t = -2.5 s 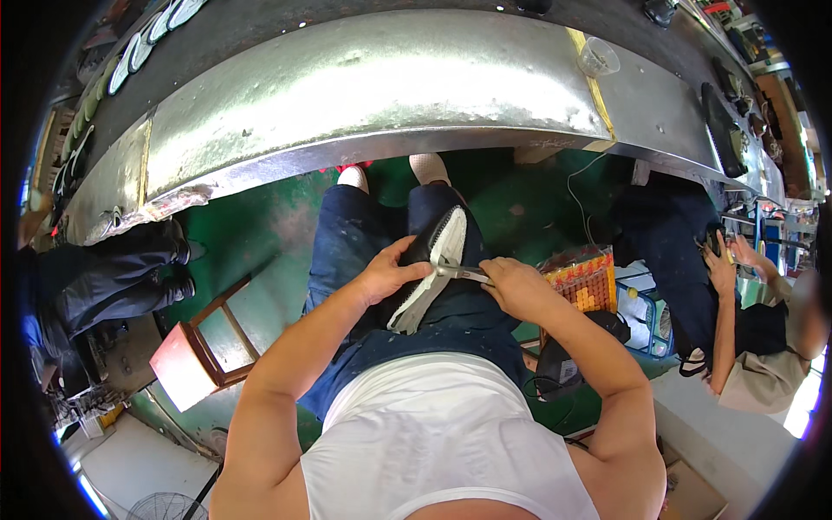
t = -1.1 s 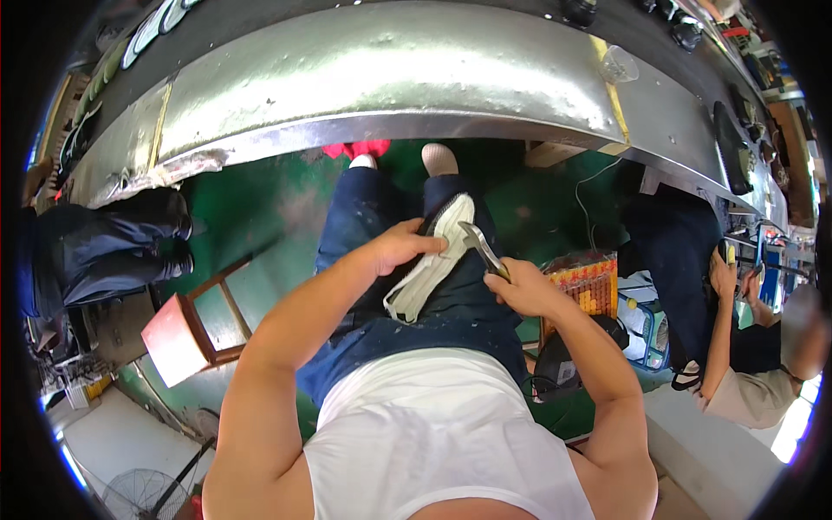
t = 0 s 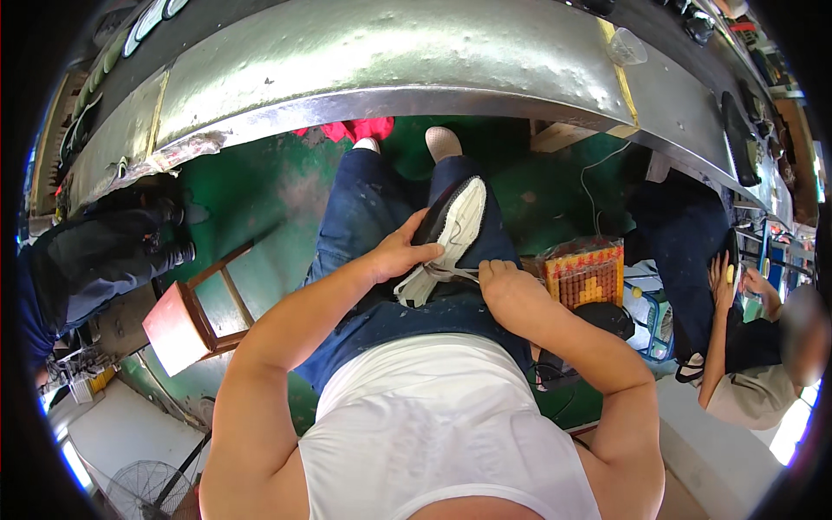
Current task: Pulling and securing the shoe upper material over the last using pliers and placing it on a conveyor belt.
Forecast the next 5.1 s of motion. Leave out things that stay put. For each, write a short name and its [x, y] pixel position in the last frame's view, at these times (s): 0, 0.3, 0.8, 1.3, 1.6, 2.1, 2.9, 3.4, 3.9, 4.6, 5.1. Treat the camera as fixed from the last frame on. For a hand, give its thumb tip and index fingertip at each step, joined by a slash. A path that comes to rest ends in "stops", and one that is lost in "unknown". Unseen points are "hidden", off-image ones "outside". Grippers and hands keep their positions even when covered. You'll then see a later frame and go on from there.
metal lasting pliers: [458, 273] [456, 269] [470, 291] [462, 290] [449, 296] [467, 301] [466, 218] [571, 119] [552, 70] [558, 103] [550, 95]
black shoe on a last with white insole: [442, 240] [439, 234] [438, 234] [448, 236] [443, 236] [446, 239] [441, 237] [409, 179] outside outside outside
left hand: [441, 251]/[432, 212] [439, 233]/[430, 206] [438, 238]/[427, 205] [447, 259]/[433, 205] [437, 268]/[421, 212] [429, 293]/[411, 226] [432, 282]/[411, 222] [359, 238]/[372, 154] outside outside outside
right hand: [493, 294]/[491, 278] [491, 284]/[489, 274] [495, 313]/[496, 301] [489, 305]/[493, 297] [485, 308]/[484, 299] [498, 308]/[503, 301] [472, 238]/[487, 244] [568, 147]/[586, 133] [561, 89]/[580, 72] [562, 113]/[584, 93] [558, 110]/[576, 84]

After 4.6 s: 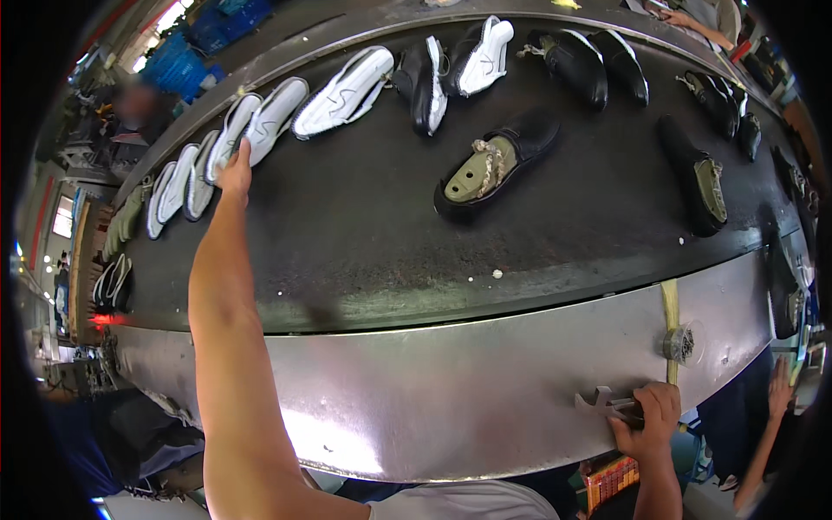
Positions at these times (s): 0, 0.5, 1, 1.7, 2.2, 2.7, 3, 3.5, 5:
metal lasting pliers: [611, 408] [605, 402] [583, 372] [551, 453] [476, 505] [472, 497] [471, 488] [468, 485] [472, 498]
black shoe on a last with white insole: [343, 91] [352, 107] [277, 445] outside outside outside outside outside [460, 489]
black shoe on a last with white insole: [274, 120] [312, 106] [234, 361] [231, 373] stops
left hand: [245, 142]/[240, 147] [338, 130]/[307, 140] [266, 425]/[223, 387] [306, 496]/[273, 426] [437, 493]/[434, 465] [428, 489]/[429, 471] [430, 482]/[431, 466] [431, 473]/[431, 459] [430, 473]/[440, 454]
right hand: [613, 417]/[638, 395] [611, 413]/[632, 392] [592, 392]/[617, 367] [547, 478]/[553, 459] outside/[480, 518] [477, 519]/[477, 513] [475, 511]/[475, 504] [480, 505]/[488, 490] [499, 509]/[500, 500]

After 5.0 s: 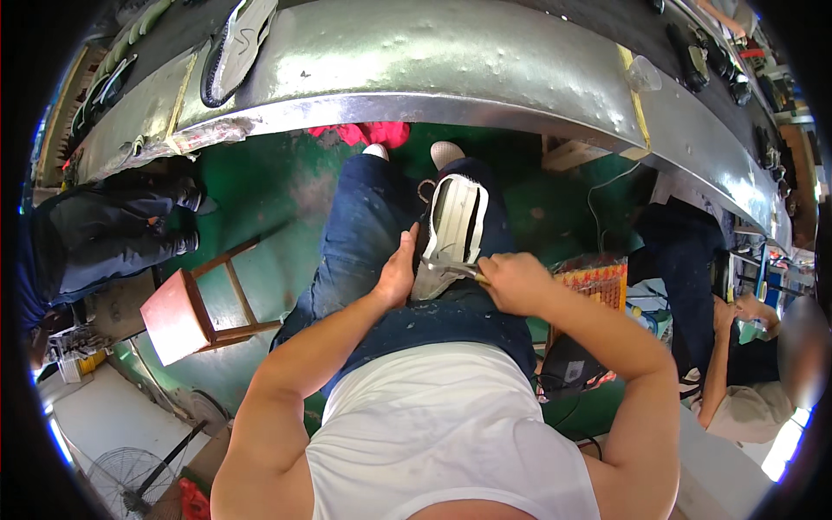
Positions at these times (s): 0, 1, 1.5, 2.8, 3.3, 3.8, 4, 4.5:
metal lasting pliers: [458, 269] [474, 241] [494, 250] [468, 248] [473, 253] [520, 238] [503, 242] [473, 244]
black shoe on a last with white insole: [450, 237] [458, 232] [452, 229] [452, 237] [453, 236] [436, 205] [433, 241] [452, 240]
left hand: [408, 233]/[415, 228] [430, 242]/[423, 212] [437, 245]/[443, 209] [431, 263]/[417, 224] [429, 279]/[425, 220] [454, 165]/[443, 144] [452, 196]/[436, 190] [439, 231]/[439, 223]
right hand: [490, 286]/[491, 273] [515, 260]/[501, 226] [516, 272]/[512, 253] [481, 269]/[492, 267] [487, 271]/[496, 268] [520, 266]/[516, 271] [506, 278]/[511, 270] [492, 277]/[498, 269]

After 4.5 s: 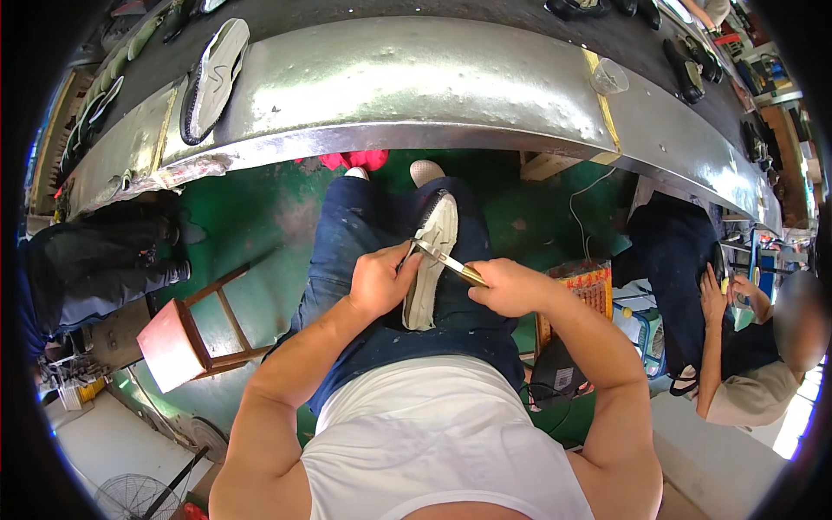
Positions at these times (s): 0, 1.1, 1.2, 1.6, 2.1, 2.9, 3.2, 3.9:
metal lasting pliers: [450, 263] [451, 265] [459, 262] [446, 226] [467, 237] [451, 293] [441, 295] [440, 314]
left hand: [415, 252]/[416, 244] [420, 236]/[423, 228] [427, 236]/[430, 232] [433, 242]/[426, 234] [430, 245]/[429, 236] [421, 266]/[422, 240] [425, 264]/[414, 237] [425, 274]/[406, 241]
right hand: [470, 293]/[477, 285] [459, 290]/[455, 297] [470, 290]/[459, 300] [460, 248]/[472, 261] [473, 261]/[481, 276] [471, 307]/[471, 298] [478, 314]/[476, 293] [481, 321]/[474, 312]

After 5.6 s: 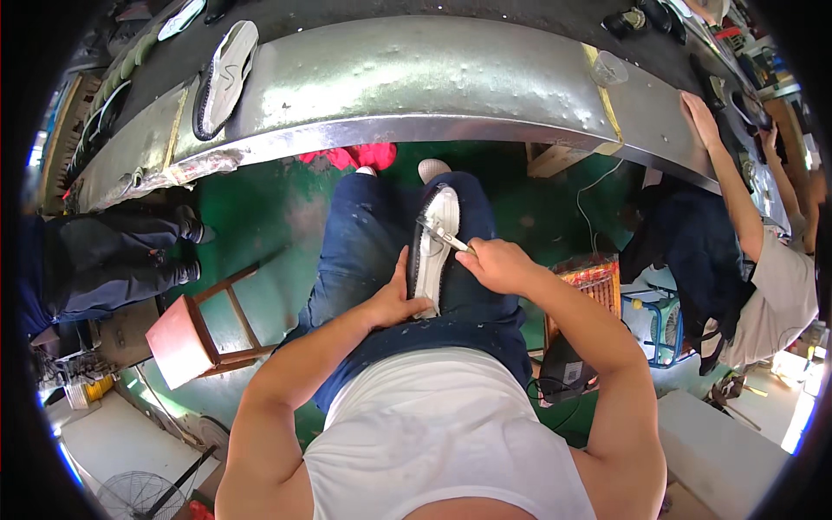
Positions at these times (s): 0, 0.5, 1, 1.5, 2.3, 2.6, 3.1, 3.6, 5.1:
metal lasting pliers: [446, 237] [499, 145] [527, 69] [513, 61] [465, 222] [444, 246] [426, 234] [425, 233] [456, 271]
black shoe on a last with white insole: [433, 250] [412, 232] outside outside outside outside outside outside hidden
black shoe on a last with white insole: [225, 79] [225, 79] [225, 79] [198, 103] [400, 251] [405, 254] [400, 254] [400, 254] [441, 242]
left hand: [431, 304]/[402, 246] [382, 286]/[390, 230] outside [216, 55]/[205, 46] [398, 236]/[390, 191] [398, 228]/[397, 189] [388, 219]/[384, 194] [383, 217]/[380, 195] [431, 285]/[410, 232]
right hand: [461, 253]/[473, 252] [508, 178]/[520, 162] [539, 91]/[558, 78] [525, 84]/[544, 68] [470, 258]/[470, 261] [449, 276]/[440, 277] [430, 266]/[436, 271] [442, 257]/[453, 252] [486, 289]/[479, 262]

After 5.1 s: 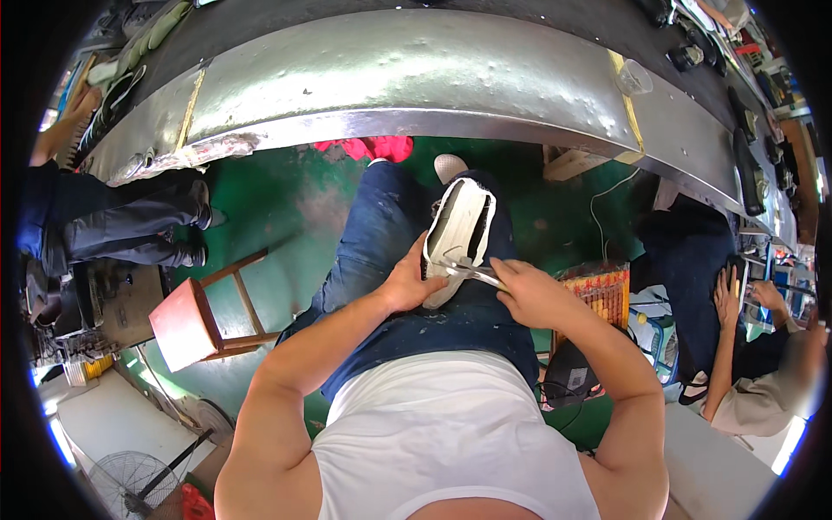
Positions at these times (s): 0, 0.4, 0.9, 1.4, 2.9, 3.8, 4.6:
metal lasting pliers: [472, 272] [461, 265] [474, 240] [483, 241] [452, 254] [505, 246] [472, 255]
black shoe on a last with white insole: [456, 240] [455, 243] [460, 235] [458, 235] [450, 243] [436, 244] [453, 250]
left hand: [445, 284]/[426, 229] [416, 236]/[430, 233] [433, 240]/[427, 216] [444, 250]/[448, 215] [434, 277]/[421, 236] [459, 199]/[440, 181] [432, 245]/[430, 229]
right hand: [501, 292]/[495, 264] [489, 283]/[495, 273] [502, 257]/[497, 230] [498, 258]/[502, 250] [467, 273]/[481, 277] [505, 282]/[506, 278] [506, 277]/[514, 273]

